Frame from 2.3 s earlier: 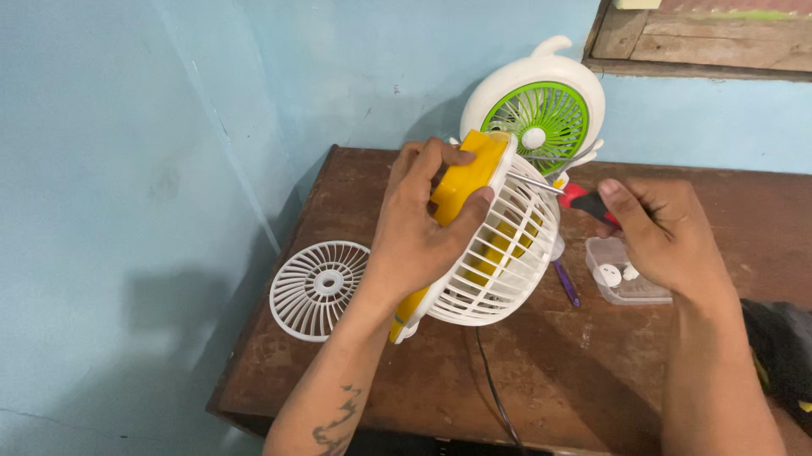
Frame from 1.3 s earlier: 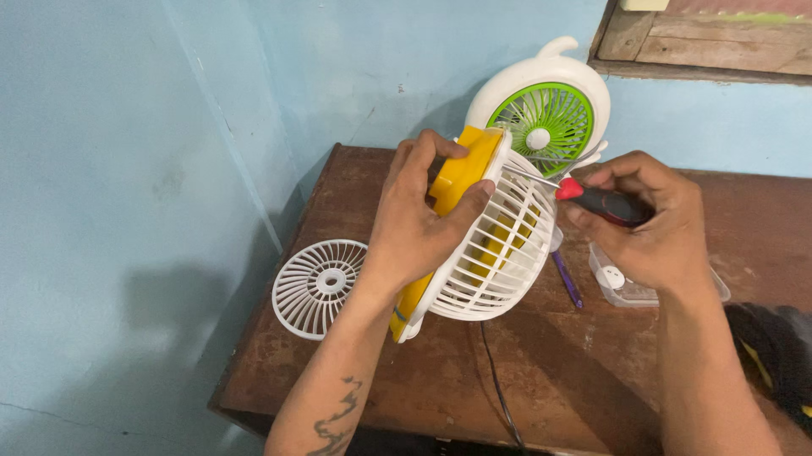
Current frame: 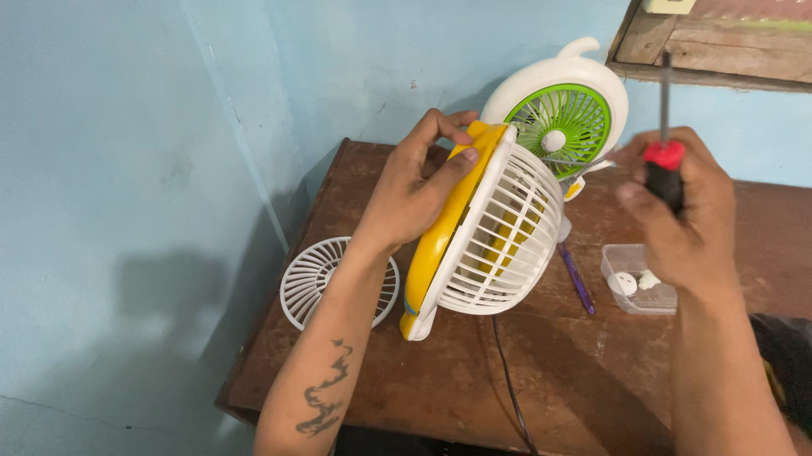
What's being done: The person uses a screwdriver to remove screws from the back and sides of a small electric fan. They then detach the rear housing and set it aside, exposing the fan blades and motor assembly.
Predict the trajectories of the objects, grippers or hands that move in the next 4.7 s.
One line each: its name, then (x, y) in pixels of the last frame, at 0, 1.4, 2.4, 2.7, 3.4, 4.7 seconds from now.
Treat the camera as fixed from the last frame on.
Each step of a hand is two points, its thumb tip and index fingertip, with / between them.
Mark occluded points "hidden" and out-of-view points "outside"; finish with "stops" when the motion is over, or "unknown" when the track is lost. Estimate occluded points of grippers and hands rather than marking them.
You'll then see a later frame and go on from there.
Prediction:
yellow and white electric fan: (485, 231) (479, 232) (476, 230) (477, 231) (480, 231) (470, 203)
red and black screwdriver: (664, 152) (494, 79) (489, 69) (489, 70) (540, 57) (693, 255)
left hand: (474, 148)/(464, 143) (462, 164)/(412, 131) (462, 162)/(411, 126) (463, 162)/(412, 126) (479, 164)/(451, 124) (641, 317)/(648, 299)
right hand: (623, 185)/(631, 162) (485, 145)/(509, 136) (487, 146)/(510, 131) (482, 143)/(505, 131) (514, 138)/(540, 138) (660, 281)/(692, 295)

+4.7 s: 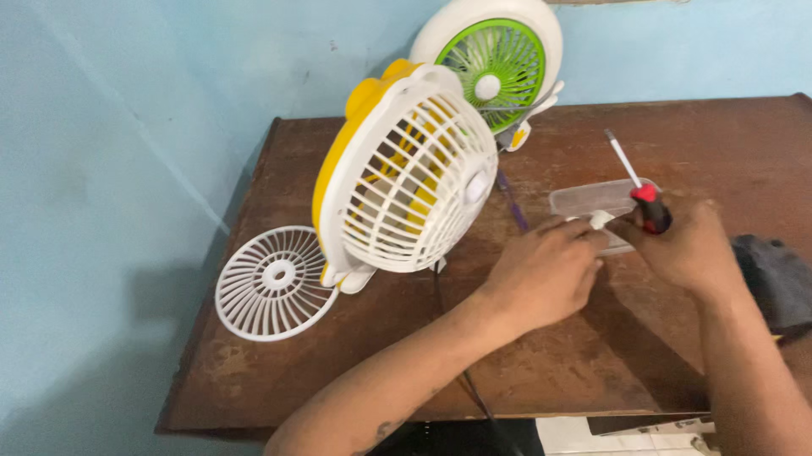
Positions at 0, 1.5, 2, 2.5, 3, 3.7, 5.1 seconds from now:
yellow and white electric fan: (403, 175) (434, 165) (466, 145) (453, 143) (469, 147) (470, 172) (449, 162)
red and black screwdriver: (643, 193) (548, 214) (598, 156) (576, 170) (480, 239) (495, 246) (489, 248)
left hand: (590, 268)/(597, 248) (369, 253)/(344, 243) (377, 256)/(357, 191) (390, 214)/(358, 174) (410, 218)/(378, 175) (435, 217)/(401, 181) (444, 217)/(413, 166)
right hand: (614, 225)/(646, 234) (456, 250)/(519, 184) (519, 175)/(561, 134) (520, 192)/(555, 195) (494, 251)/(487, 257) (504, 255)/(503, 264) (503, 249)/(481, 265)

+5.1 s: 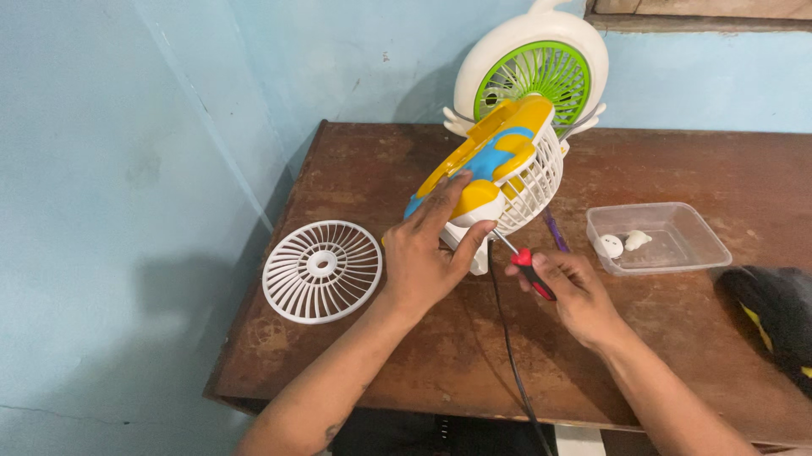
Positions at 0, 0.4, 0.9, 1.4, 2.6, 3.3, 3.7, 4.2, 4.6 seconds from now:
left hand: (489, 223)/(464, 173) (490, 226)/(463, 178) (488, 238)/(462, 189) (484, 235)/(458, 186) (472, 230)/(449, 185) (481, 236)/(460, 192) (477, 233)/(453, 188) (479, 233)/(455, 189) (482, 236)/(463, 193)
right hand: (538, 259)/(513, 273) (523, 269)/(522, 257) (516, 282)/(529, 264) (514, 280)/(519, 271) (513, 278)/(521, 255) (510, 281)/(525, 264) (516, 278)/(511, 257) (520, 283)/(507, 267) (519, 277)/(496, 262)

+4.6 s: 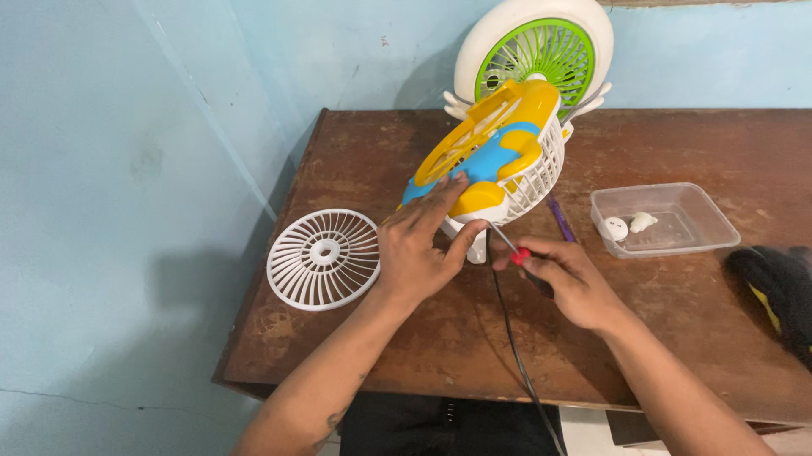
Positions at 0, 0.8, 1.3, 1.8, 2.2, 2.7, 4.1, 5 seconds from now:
yellow and white electric fan: (492, 157) (491, 158) (490, 160) (487, 156) (511, 169) (487, 160) (521, 156) (516, 149)
red and black screwdriver: (520, 256) (527, 261) (568, 253) (560, 265) (656, 244) (610, 216) (600, 188) (572, 207)
left hand: (482, 223)/(462, 179) (475, 218)/(451, 174) (477, 222)/(453, 177) (482, 224)/(462, 183) (539, 247)/(526, 206) (510, 231)/(487, 193) (452, 272)/(451, 190) (465, 257)/(448, 195)
right hand: (521, 264)/(499, 249) (506, 274)/(513, 258) (553, 262)/(546, 246) (539, 264)/(542, 258) (632, 244)/(635, 235) (613, 177)/(583, 193) (514, 211)/(597, 143) (485, 224)/(588, 157)

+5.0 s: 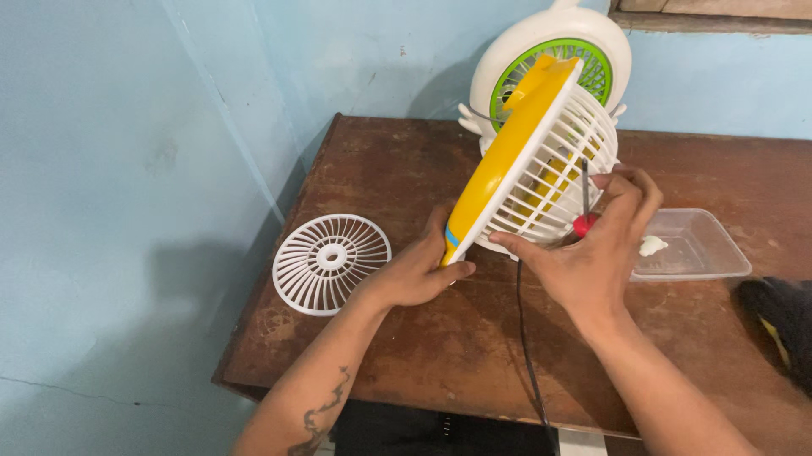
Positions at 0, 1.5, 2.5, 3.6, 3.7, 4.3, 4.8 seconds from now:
yellow and white electric fan: (533, 162) (508, 157) (503, 166) (504, 169) stops
red and black screwdriver: (586, 223) (630, 188) (504, 225) (480, 232) (476, 229) (468, 227) (465, 231)
left hand: (474, 266)/(461, 204) (471, 222)/(457, 166) (481, 266)/(474, 236) (450, 256)/(456, 233) (448, 252)/(454, 228) (436, 250)/(443, 229) (436, 251)/(443, 233)
right hand: (497, 234)/(606, 174) (626, 159)/(606, 149) (625, 190)/(627, 170) (576, 216)/(581, 167) (575, 215)/(581, 167) (569, 217)/(580, 172) (564, 221)/(582, 175)

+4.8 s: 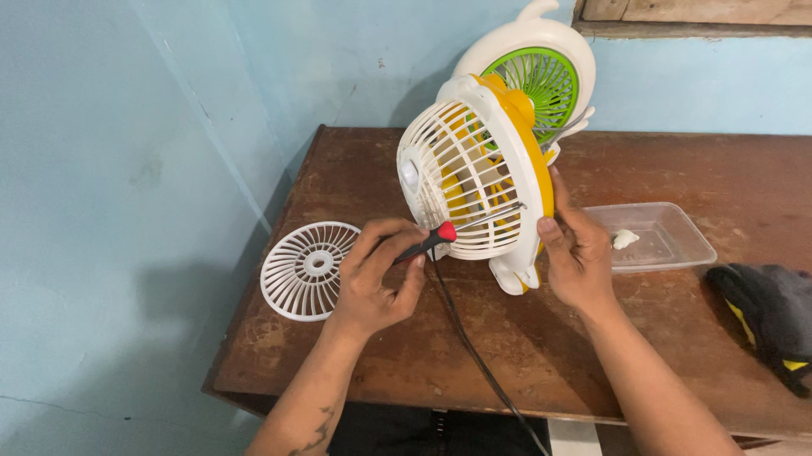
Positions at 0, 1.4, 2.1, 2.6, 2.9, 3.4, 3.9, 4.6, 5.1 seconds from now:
red and black screwdriver: (445, 232) (461, 236) (463, 239) (461, 233) (462, 237) (458, 233) stops
left hand: (418, 252)/(423, 234) (450, 253)/(440, 231) (454, 253)/(451, 240) (460, 246)/(448, 232) (464, 258)/(444, 223) (460, 249)/(445, 235) (450, 251)/(453, 234) (464, 245)/(448, 231) (454, 244)/(445, 229)

